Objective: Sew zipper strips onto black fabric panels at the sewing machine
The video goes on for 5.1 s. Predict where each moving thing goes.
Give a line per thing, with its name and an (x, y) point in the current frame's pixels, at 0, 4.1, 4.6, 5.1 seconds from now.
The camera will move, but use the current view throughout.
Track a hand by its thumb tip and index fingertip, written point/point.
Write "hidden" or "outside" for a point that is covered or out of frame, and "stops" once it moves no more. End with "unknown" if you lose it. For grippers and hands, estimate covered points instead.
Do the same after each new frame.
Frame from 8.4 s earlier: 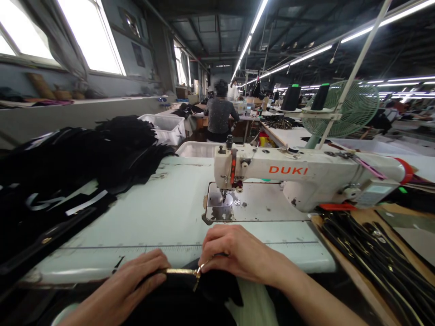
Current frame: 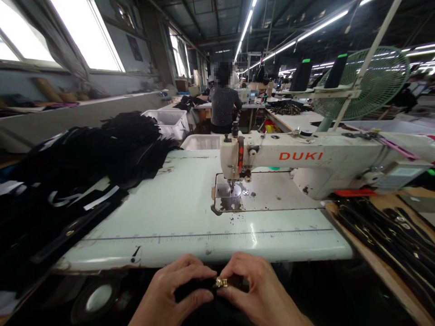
black fabric panel with white strip: (207, 311) (187, 179) (187, 179) (192, 186)

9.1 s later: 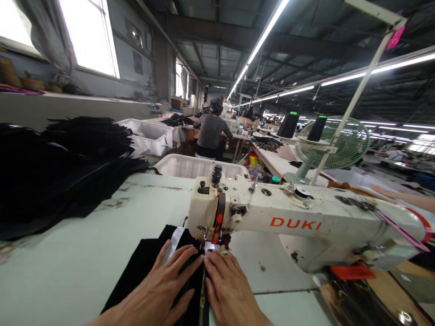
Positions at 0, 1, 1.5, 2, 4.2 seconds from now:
black zipper strip with gold teeth: (203, 294) (204, 321) (202, 325) (220, 319) (203, 286)
black fabric panel with white strip: (156, 276) (148, 308) (143, 307) (136, 306) hidden
left hand: (185, 285)/(205, 260) outside/(202, 292) unknown
right hand: (205, 277)/(202, 259) (226, 310)/(205, 281) outside outside (213, 270)/(211, 264)

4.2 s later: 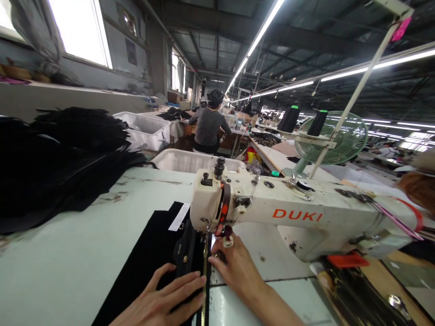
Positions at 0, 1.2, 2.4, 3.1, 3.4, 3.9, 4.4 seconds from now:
black zipper strip with gold teeth: (205, 276) (206, 296) (206, 278) (205, 260) (205, 259) (206, 253) (206, 252)
black fabric panel with white strip: hidden (158, 271) (155, 256) (165, 231) (167, 228) (166, 223) (166, 222)
right hand: (214, 261)/(212, 255) (217, 252)/(212, 252) (220, 264)/(206, 252) (221, 271)/(206, 267) (219, 270)/(204, 261) (220, 268)/(205, 249) (222, 266)/(206, 247)

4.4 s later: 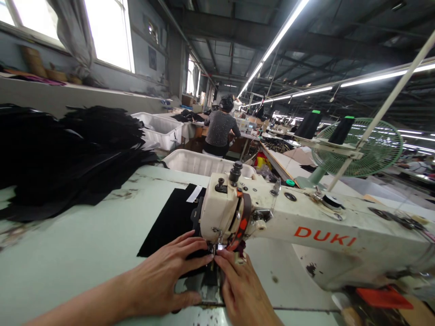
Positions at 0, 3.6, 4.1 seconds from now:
black fabric panel with white strip: (173, 225) (260, 282) (257, 284)
left hand: (195, 303)/(216, 258) (180, 272)/(182, 284) (190, 268)/(188, 281)
right hand: (229, 281)/(213, 258) (201, 280)/(203, 260) (196, 290)/(200, 277)

